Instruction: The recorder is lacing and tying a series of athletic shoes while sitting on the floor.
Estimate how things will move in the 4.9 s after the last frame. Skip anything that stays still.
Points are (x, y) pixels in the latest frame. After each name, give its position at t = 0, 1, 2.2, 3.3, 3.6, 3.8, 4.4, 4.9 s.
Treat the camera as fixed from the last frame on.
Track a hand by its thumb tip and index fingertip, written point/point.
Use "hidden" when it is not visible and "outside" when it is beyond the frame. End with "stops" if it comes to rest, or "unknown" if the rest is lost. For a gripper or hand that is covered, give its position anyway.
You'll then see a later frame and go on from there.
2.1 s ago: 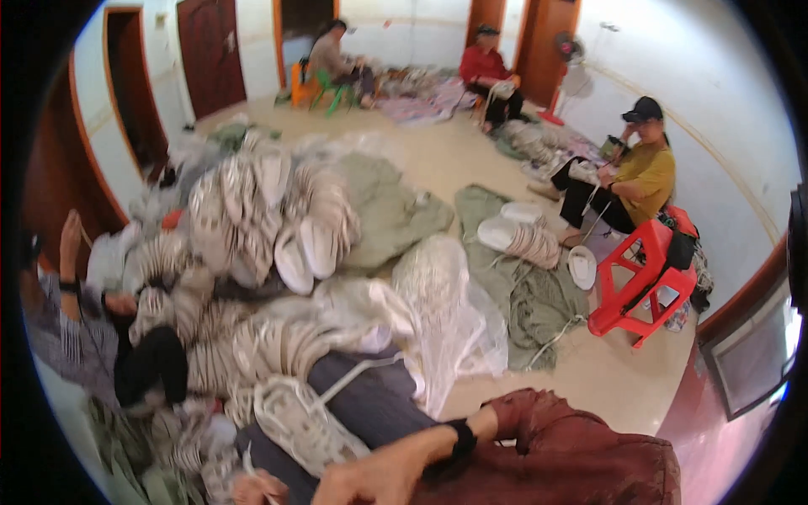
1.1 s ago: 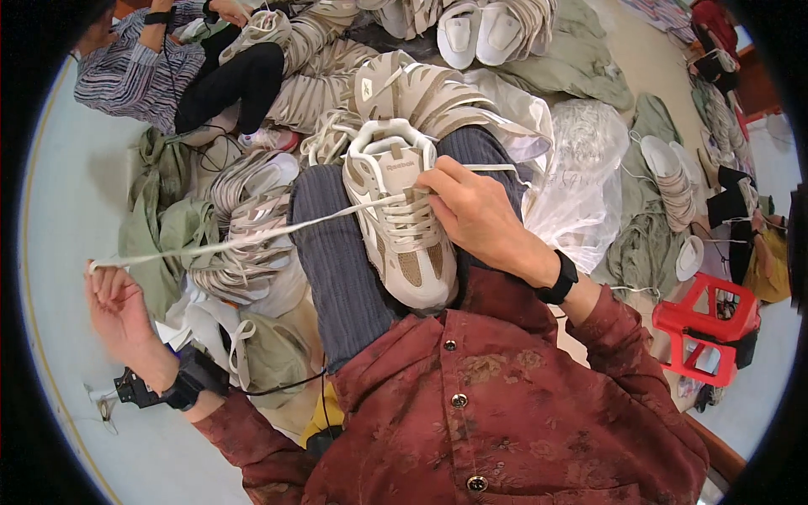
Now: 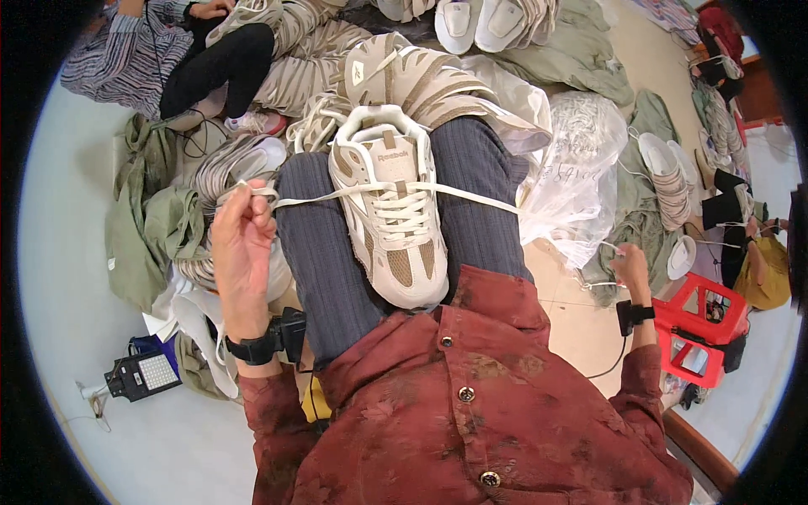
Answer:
white flat shoelace: (400, 196) (399, 195) (442, 197) (407, 192) (407, 193) (408, 192) (409, 191) (413, 187)
left hand: (242, 186)/(261, 180) (359, 212)/(352, 211) (338, 215)/(355, 197) (374, 200)/(362, 196) (380, 209)/(370, 201) (382, 213)/(374, 204) (386, 206)/(395, 178) (213, 287)/(218, 288)
right hand: (616, 256)/(618, 251) (464, 194)/(461, 190) (518, 154)/(515, 169) (536, 190)/(526, 188) (528, 191)/(517, 189) stops

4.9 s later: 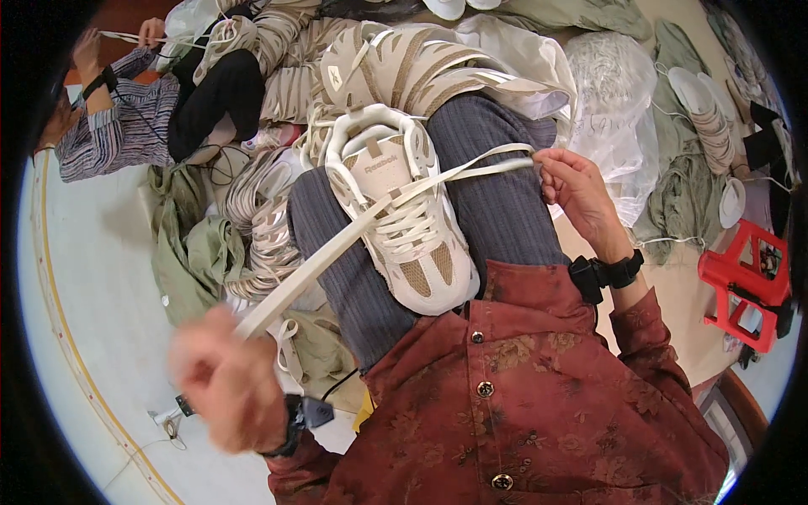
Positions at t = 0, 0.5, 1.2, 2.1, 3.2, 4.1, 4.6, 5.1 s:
white flat shoelace: (400, 202) (385, 236) (386, 228) (418, 211) (419, 206) (400, 220) (380, 232) (386, 232)
beige and white sneaker upper: (400, 212) (400, 212) (393, 225) (379, 224) (379, 224) (379, 224) (384, 221) (390, 214)
left hand: (217, 363)/(224, 360) (117, 429)/(96, 403) (296, 266)/(303, 251) (323, 240)/(334, 227) (358, 246)/(371, 248) (314, 195)/(339, 202) (316, 180)/(337, 158) (374, 236)/(408, 249)
right hand: (544, 157)/(533, 158) (505, 177)/(494, 177) (418, 219)/(422, 212) (613, 177)/(622, 183) (570, 176)/(565, 166) (471, 198)/(459, 180) (404, 229)/(391, 216) (477, 464)/(463, 463)

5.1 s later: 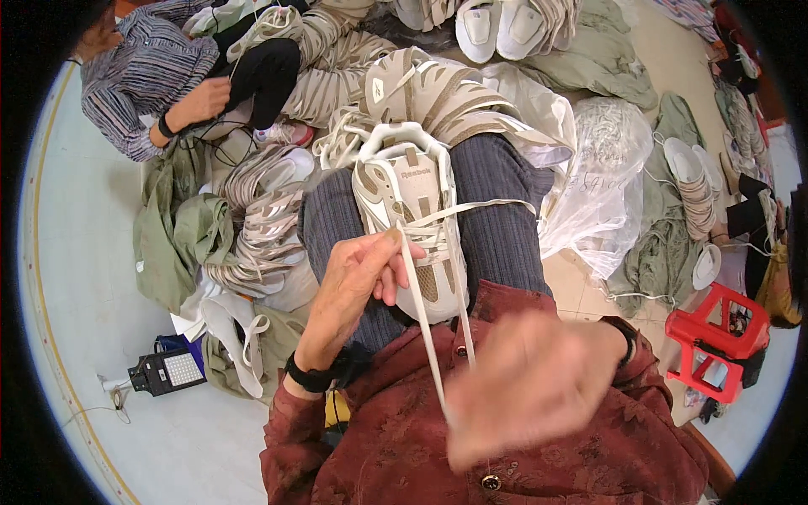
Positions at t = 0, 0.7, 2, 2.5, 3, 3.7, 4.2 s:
white flat shoelace: (419, 227) (436, 238) (414, 224) (428, 230) (431, 229) (426, 227) (423, 234)
left hand: (394, 235)/(418, 255) (322, 445)/(333, 439) (125, 275)/(129, 250) (200, 239)/(210, 217) (367, 228)/(382, 224) (363, 207)/(393, 168) (366, 221)/(383, 187)
right hand: (488, 438)/(475, 438) (491, 289)/(473, 282) (447, 229)/(437, 222) (563, 236)/(571, 241) (607, 227)/(607, 224) (499, 226)/(491, 210) (555, 192)/(553, 186)

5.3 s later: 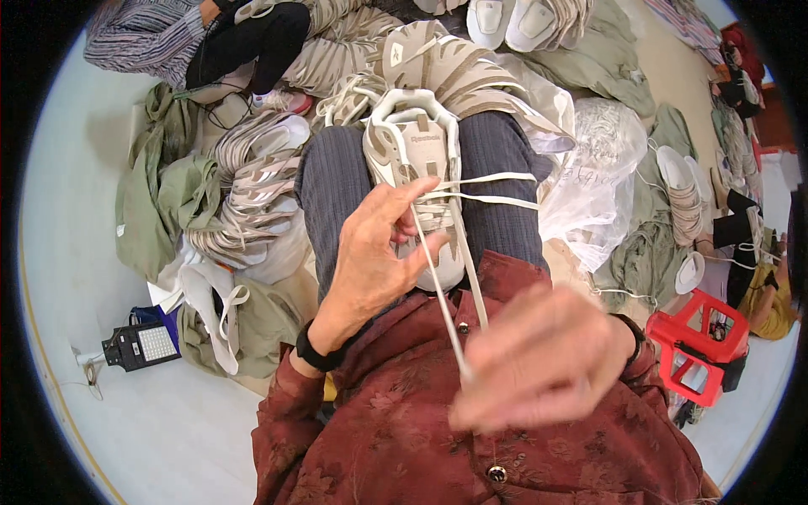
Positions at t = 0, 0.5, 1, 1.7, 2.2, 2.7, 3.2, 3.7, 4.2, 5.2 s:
white flat shoelace: (434, 198) (469, 216) (415, 199) (427, 204) (431, 197) (412, 189) (419, 179) (415, 202) (420, 199) (418, 196)
left hand: (417, 225)/(430, 181) (110, 243)/(115, 187) (62, 222)/(63, 192) (364, 204)/(363, 176) (403, 207)/(390, 208) (354, 198)/(350, 212) (354, 191)/(352, 198) (359, 196)/(357, 204) (365, 193)/(362, 202) (364, 191)/(360, 203)
right hand: (492, 417)/(476, 411) (552, 397)/(533, 396) (477, 275)/(465, 266) (475, 206)/(472, 193) (474, 175)/(473, 173) (441, 182)/(444, 184) (442, 178)/(447, 179) (451, 184)/(454, 184) stops

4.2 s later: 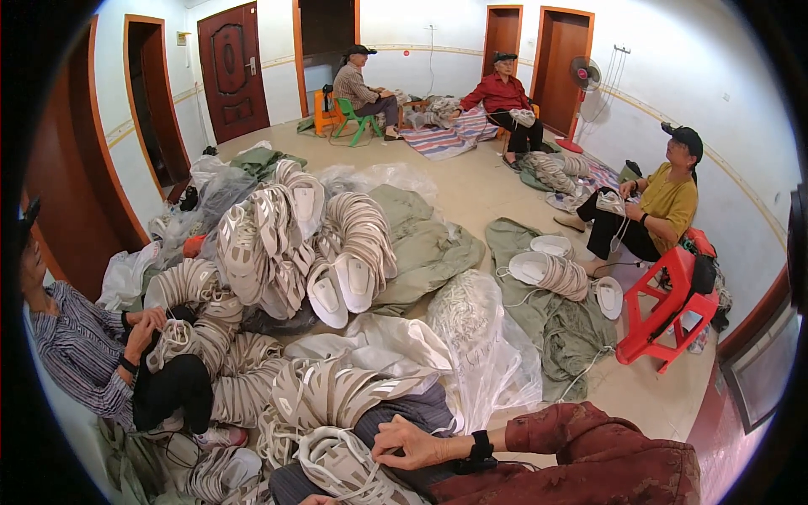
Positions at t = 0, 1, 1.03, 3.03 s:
right hand: (379, 461)/(381, 460) (377, 461)/(381, 461) (377, 462)/(380, 462) outside

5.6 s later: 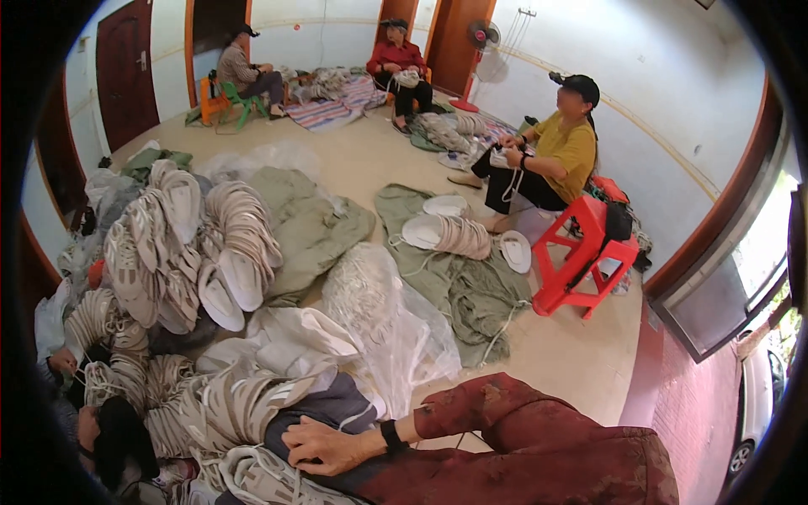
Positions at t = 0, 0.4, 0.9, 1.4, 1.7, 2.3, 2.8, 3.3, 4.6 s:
white flat shoelace: (294, 486) (297, 497) (299, 492) (303, 503) (304, 496) outside outside outside (298, 496)
beige and white sneaker upper: (274, 481) (274, 481) (274, 481) (274, 481) (274, 481) (294, 504) (295, 500) (290, 495) (290, 495)
left hand: outside outside outside outside outside outside (236, 501)/(256, 504) outside unknown
right hand: (303, 469)/(304, 465) (302, 467)/(302, 464) (304, 464)/(303, 462) (306, 472)/(304, 469) (306, 447)/(301, 447) (329, 497)/(302, 501) (316, 491)/(304, 490) (350, 458)/(345, 458) (444, 308)/(448, 313)

